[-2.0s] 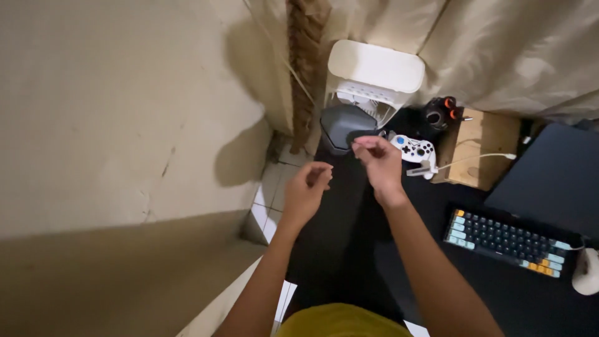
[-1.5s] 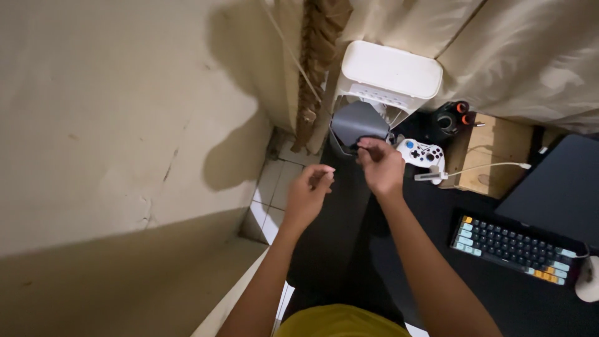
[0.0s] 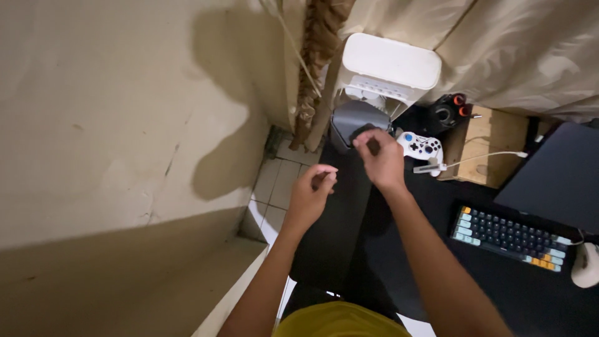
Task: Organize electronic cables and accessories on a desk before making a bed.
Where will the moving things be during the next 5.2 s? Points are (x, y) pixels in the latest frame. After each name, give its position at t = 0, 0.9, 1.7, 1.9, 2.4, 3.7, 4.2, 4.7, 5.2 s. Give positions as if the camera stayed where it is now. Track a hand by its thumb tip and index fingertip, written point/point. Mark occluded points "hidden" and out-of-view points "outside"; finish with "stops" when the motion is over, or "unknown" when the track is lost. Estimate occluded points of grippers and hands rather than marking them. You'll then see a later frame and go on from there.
left hand: (333, 176)/(336, 171) (430, 220)/(430, 215) outside outside outside outside outside outside outside
right hand: (356, 142)/(360, 140) (486, 259)/(480, 256) outside outside outside outside outside outside outside

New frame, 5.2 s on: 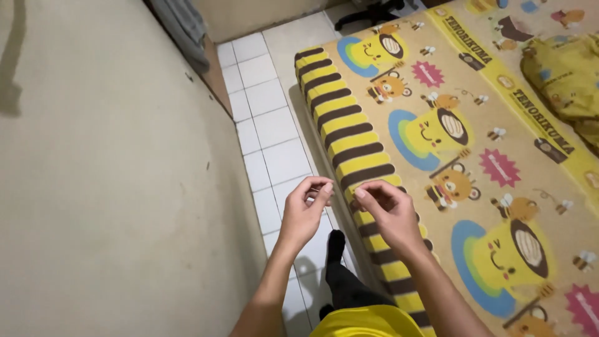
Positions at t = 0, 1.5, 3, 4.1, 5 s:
yellow and tan cartoon-print bed sheet: (468, 159) (468, 159) (344, 79) (348, 86) (337, 66)
left hand: (330, 185)/(332, 184) outside (296, 81)/(298, 85) (300, 86)/(300, 88) (300, 80)/(300, 80)
right hand: (360, 194)/(357, 192) outside (300, 47)/(305, 44) (307, 47)/(310, 42) (302, 50)/(307, 48)

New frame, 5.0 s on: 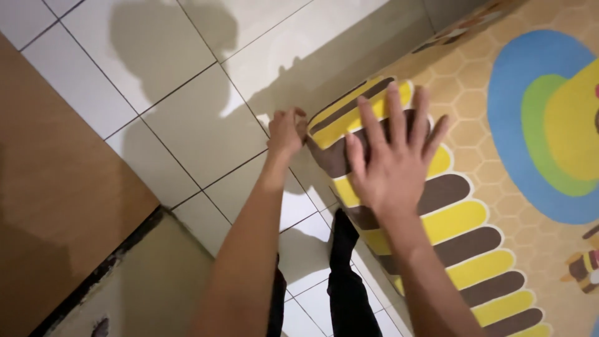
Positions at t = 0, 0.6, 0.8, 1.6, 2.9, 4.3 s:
yellow and tan cartoon-print bed sheet: (487, 168) (585, 193) outside outside outside (514, 114)
left hand: (303, 120)/(301, 114) (481, 150)/(510, 112) (434, 162)/(462, 122) (555, 43)/(572, 12) (590, 125)/outside (457, 66)/(434, 89)
right hand: (350, 132)/(363, 100) (354, 248)/(348, 232) (468, 183)/(476, 165) (426, 141)/(437, 104) (596, 133)/outside (463, 120)/(496, 142)

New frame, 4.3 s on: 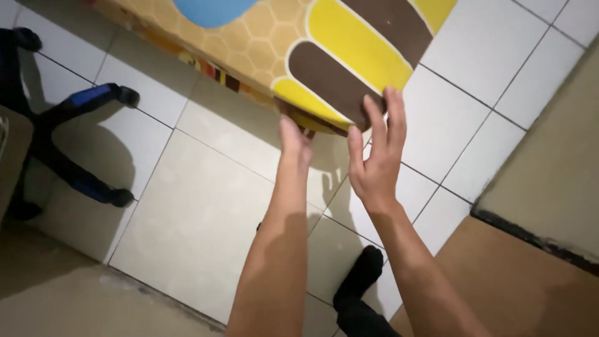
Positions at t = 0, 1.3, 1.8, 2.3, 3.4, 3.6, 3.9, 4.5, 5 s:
yellow and tan cartoon-print bed sheet: (304, 47) (307, 66) (305, 75) (309, 78) (317, 84) (317, 88) (320, 89) (317, 85) (325, 92)
left hand: (277, 104)/(292, 101) (320, 131)/(336, 123) (323, 125)/(329, 117) (328, 138)/(327, 125) (337, 130)/(341, 131) (336, 144)/(335, 140) (333, 147)/(330, 140) (332, 142)/(327, 128) (319, 131)/(323, 126)
right hand: (352, 130)/(364, 100) (377, 123)/(363, 111) (369, 122)/(359, 106) (371, 130)/(361, 123) (355, 135)/(355, 125) (360, 137)/(358, 126) (366, 148)/(360, 137) (351, 139)/(355, 130) (356, 148)/(360, 137)

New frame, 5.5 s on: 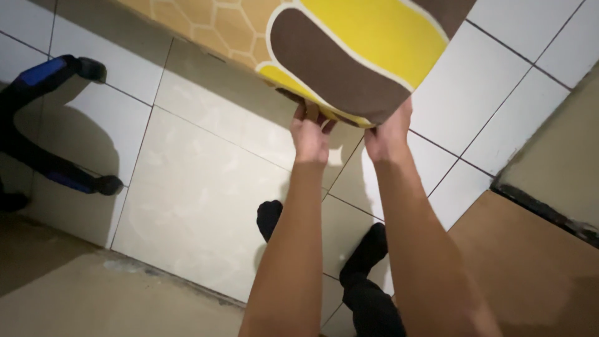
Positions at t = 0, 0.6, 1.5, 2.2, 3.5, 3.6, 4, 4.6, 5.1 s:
left hand: (315, 111)/(314, 97) (283, 80)/(284, 76) (252, 63)/(230, 57) (361, 116)/(370, 86) outside unknown
right hand: (393, 80)/(388, 67) (399, 78)/(388, 68) (373, 69)/(378, 26) (327, 24)/outside (380, 39)/outside outside unknown

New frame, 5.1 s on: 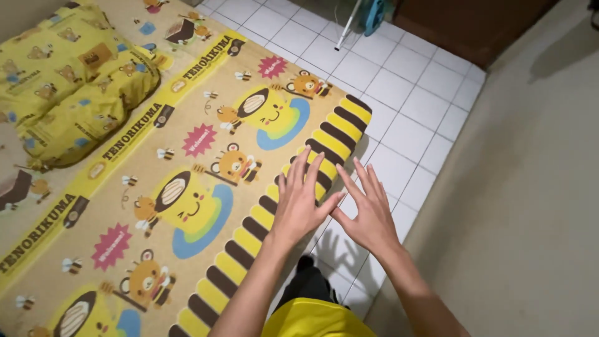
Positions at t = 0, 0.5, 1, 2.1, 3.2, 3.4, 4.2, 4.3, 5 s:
yellow and tan cartoon-print bed sheet: (154, 164) (154, 164) (154, 164) (154, 164) (281, 200) (284, 197) (291, 204) (290, 201) (283, 202)
left hand: (342, 195)/(319, 153) (357, 155)/(333, 121) (356, 119)/(319, 99) (324, 109)/(296, 126) (268, 122)/(250, 126) (278, 123)/(261, 128) (283, 134)/(278, 143) (284, 137)/(279, 146) (284, 129)/(284, 142)
right hand: (330, 208)/(339, 166) (349, 173)/(351, 132) (354, 136)/(340, 102) (338, 116)/(311, 107) (300, 123)/(292, 125) (266, 122)/(251, 122) (278, 122)/(264, 123) (282, 118)/(269, 118) (253, 105)/(254, 111)

